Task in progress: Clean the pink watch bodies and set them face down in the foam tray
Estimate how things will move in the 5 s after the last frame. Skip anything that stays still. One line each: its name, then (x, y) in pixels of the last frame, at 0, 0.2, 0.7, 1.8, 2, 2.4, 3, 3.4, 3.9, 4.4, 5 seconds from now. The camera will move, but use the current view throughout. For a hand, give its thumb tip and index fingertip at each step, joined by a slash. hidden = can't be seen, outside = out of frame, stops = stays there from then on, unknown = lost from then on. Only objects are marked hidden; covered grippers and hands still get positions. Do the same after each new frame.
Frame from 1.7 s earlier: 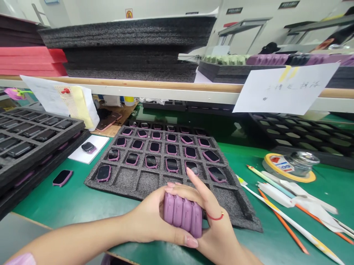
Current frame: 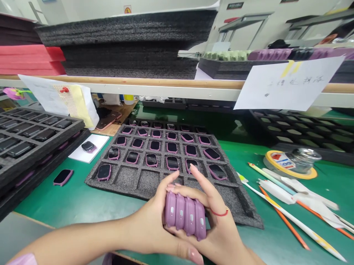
stack of pink watch bodies: (185, 215) (184, 212) (186, 210) (182, 213) (179, 215) (178, 215) (175, 214) (177, 223) (186, 214) (184, 214) (178, 214)
left hand: outside/(179, 173) (197, 255)/(195, 200) (191, 229)/(192, 196) (198, 246)/(187, 195) (198, 244)/(187, 200) (195, 223)/(191, 199) (197, 241)/(185, 200) (191, 235)/(191, 209) (190, 233)/(187, 183) (203, 249)/(203, 206) (200, 247)/(195, 205)
right hand: (170, 221)/(183, 176) (171, 220)/(177, 185) (171, 218)/(190, 167) (173, 220)/(186, 172) (171, 223)/(181, 177) (168, 219)/(178, 178) (203, 227)/(192, 166) (196, 198)/(168, 174) (164, 228)/(185, 164) (171, 221)/(175, 189) (169, 221)/(176, 179)

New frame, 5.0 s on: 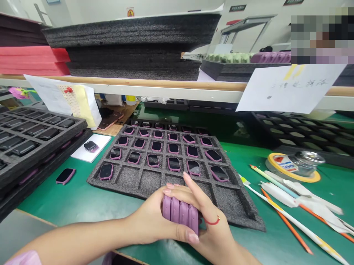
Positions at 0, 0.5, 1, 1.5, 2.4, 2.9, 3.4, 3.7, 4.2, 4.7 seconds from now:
stack of pink watch bodies: (180, 214) (176, 209) (171, 204) (171, 207) (171, 206) (171, 205) (170, 204) (169, 206) (163, 202) (162, 203)
left hand: (202, 247)/(196, 205) (195, 234)/(190, 198) (175, 192)/(192, 195) (172, 195)/(191, 195) (170, 192)/(193, 197) (171, 190)/(191, 192) (171, 190)/(188, 192) (180, 197)/(186, 195) (172, 183)/(187, 195) (171, 184)/(193, 205)
right hand: (171, 221)/(178, 180) (229, 169)/(208, 168) (182, 218)/(192, 215) (200, 208)/(203, 186) (212, 203)/(207, 202) (212, 213)/(216, 201) (198, 233)/(183, 226) (173, 227)/(178, 188) (177, 216)/(184, 189) (177, 216)/(181, 188)

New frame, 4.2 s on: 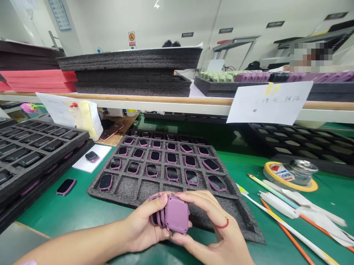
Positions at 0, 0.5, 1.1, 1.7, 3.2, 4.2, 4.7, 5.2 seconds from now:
pink watch body: (177, 214) (176, 216) (229, 210) (225, 208) stops
pink watch body: hidden hidden (169, 219) (171, 211) (171, 216) (196, 198) stops
pink watch body: hidden hidden hidden hidden hidden (164, 204) (166, 213) (169, 213)
pink watch body: hidden hidden hidden hidden hidden (154, 204) (154, 215) (156, 215)
left hand: (168, 193)/(183, 204) (166, 194)/(189, 215) (171, 201)/(178, 209) (167, 187)/(180, 211) (168, 190)/(181, 207) (176, 204)/(173, 204) (166, 185)/(177, 210) (167, 186)/(177, 210)
right hand: (173, 226)/(179, 198) (173, 226)/(176, 197) (235, 213)/(224, 193) (170, 220)/(174, 221) (183, 237)/(169, 232) (196, 207)/(193, 188) (176, 229)/(178, 211) (179, 204)/(179, 210)

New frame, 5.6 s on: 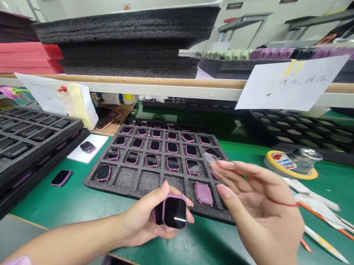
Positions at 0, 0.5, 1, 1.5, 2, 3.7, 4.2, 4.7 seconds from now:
pink watch body: (175, 212) (175, 210) (177, 214) (190, 180) (176, 186) stops
pink watch body: (158, 213) (159, 213) (160, 214) (169, 225) (170, 214) (173, 212) (177, 221) (172, 213)
left hand: (172, 181)/(188, 205) (172, 181)/(181, 202) (175, 181)/(183, 208) (192, 210)/(188, 229) (175, 183)/(186, 218) (174, 182)/(178, 205) (177, 192)/(178, 208) (174, 179)/(179, 204)
right hand: (219, 183)/(232, 172) (186, 234)/(175, 229) (171, 232)/(176, 196) (185, 188)/(186, 171) (172, 235)/(179, 218) (211, 249)/(183, 225) (165, 234)/(169, 198) (167, 230)/(173, 195)

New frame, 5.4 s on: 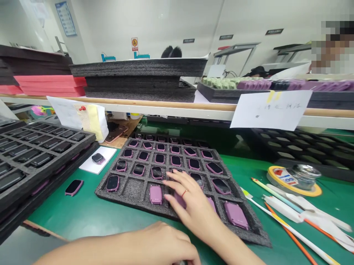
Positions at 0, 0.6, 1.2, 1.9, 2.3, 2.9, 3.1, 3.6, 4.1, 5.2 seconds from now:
second stack of pink watch bodies: hidden hidden hidden hidden (182, 209) (190, 217) (192, 217) (190, 215) (183, 217) (190, 216)
left hand: outside (117, 176)/(115, 176) (187, 175)/(180, 173) (202, 207)/(185, 204) (177, 179)/(187, 204) (185, 190)/(200, 214) (184, 189)/(199, 218) (209, 240)/(202, 213) (206, 241)/(199, 215) (201, 252)/(194, 189)
right hand: (170, 192)/(164, 180) (234, 194)/(211, 179) (215, 182)/(212, 172) (197, 183)/(192, 169) (188, 213)/(186, 187) (178, 222)/(182, 179) (179, 224)/(186, 178) (177, 229)/(185, 179) (176, 229)/(182, 187) (172, 228)/(189, 170)

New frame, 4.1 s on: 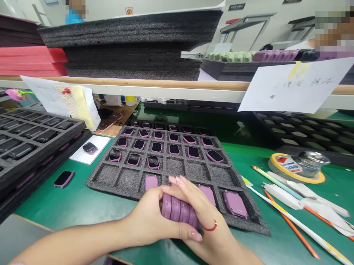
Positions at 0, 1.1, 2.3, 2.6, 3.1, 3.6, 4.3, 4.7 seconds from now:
second stack of pink watch bodies: (180, 212) (187, 211) (182, 210) (172, 193) (157, 162) (175, 191) (177, 193) (178, 194)
orange cleaning stick: (291, 222) (291, 222) (291, 222) (303, 220) (316, 216) outside (239, 234) (234, 233)
left hand: (205, 239)/(197, 208) (198, 248)/(193, 181) (202, 242)/(186, 188) (189, 214)/(174, 169) (174, 167)/(164, 150) (191, 212)/(185, 184) (194, 214)/(185, 184) (195, 217)/(186, 186)
right hand: (171, 224)/(180, 181) (167, 224)/(187, 161) (169, 216)/(184, 167) (250, 201)/(242, 197) (335, 218)/(342, 233) (348, 151)/(344, 164) (206, 214)/(202, 216) (202, 215)/(202, 217)

